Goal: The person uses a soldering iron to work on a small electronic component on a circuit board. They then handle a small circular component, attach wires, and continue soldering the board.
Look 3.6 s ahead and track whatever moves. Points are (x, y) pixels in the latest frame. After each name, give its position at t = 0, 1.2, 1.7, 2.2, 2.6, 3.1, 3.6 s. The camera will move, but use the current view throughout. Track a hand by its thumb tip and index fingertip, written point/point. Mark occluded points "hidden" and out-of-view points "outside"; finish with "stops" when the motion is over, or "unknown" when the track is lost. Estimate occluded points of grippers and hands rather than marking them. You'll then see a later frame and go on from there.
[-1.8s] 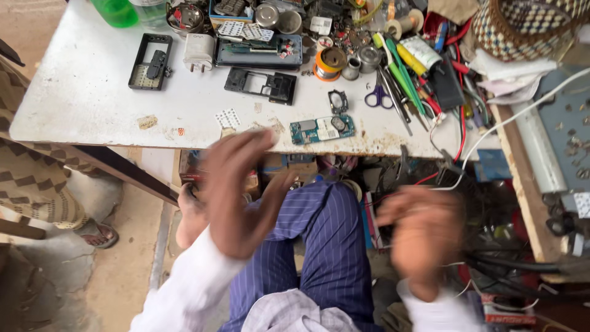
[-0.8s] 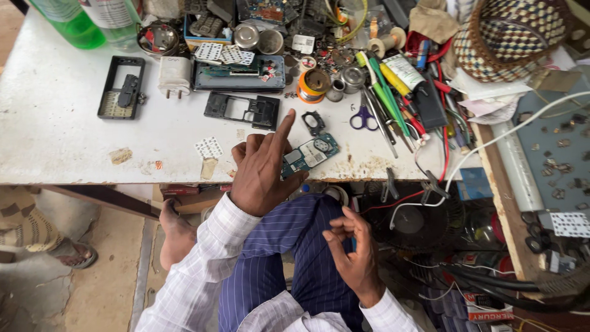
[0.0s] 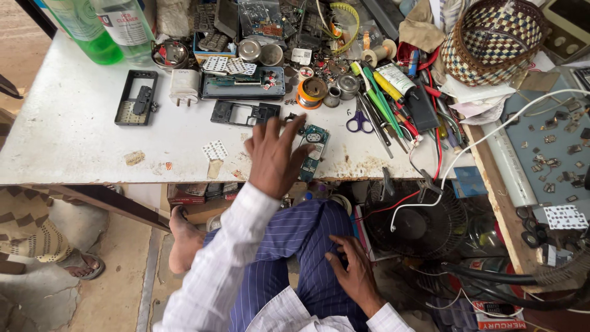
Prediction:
teal phone circuit board: (311, 153) (310, 156) (308, 157) (309, 161) (314, 160) (310, 165) (308, 168)
small round phone speaker: (313, 136) (317, 138) (314, 137) (317, 139) (328, 138) (321, 143) (316, 145)
left hand: (313, 153)/(301, 116) (311, 148)/(308, 135) (305, 144)/(308, 131) (305, 148)/(309, 132) (309, 147)/(312, 132) (306, 150)/(310, 133) (308, 150)/(311, 137)
right hand: (327, 256)/(330, 237) (323, 227)/(336, 200) (309, 192)/(310, 181) (311, 194)/(310, 184) (317, 196)/(317, 190) (313, 203)/(312, 197) (310, 202)/(311, 192)

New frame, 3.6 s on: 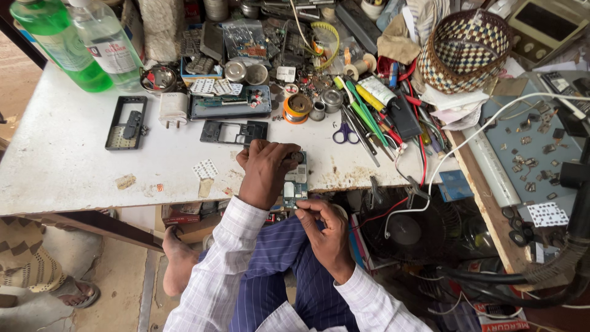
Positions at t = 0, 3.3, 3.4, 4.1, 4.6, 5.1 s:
yellow soldering iron: hidden outside outside (425, 180) (379, 146) (374, 143)
left hand: (294, 162)/(296, 150) (287, 177)/(290, 167) (284, 170)/(286, 159) (302, 160)/(301, 148) stops
right hand: (298, 213)/(299, 203) outside outside (419, 179)/(444, 171) (361, 152)/(378, 137) (355, 150)/(370, 135)

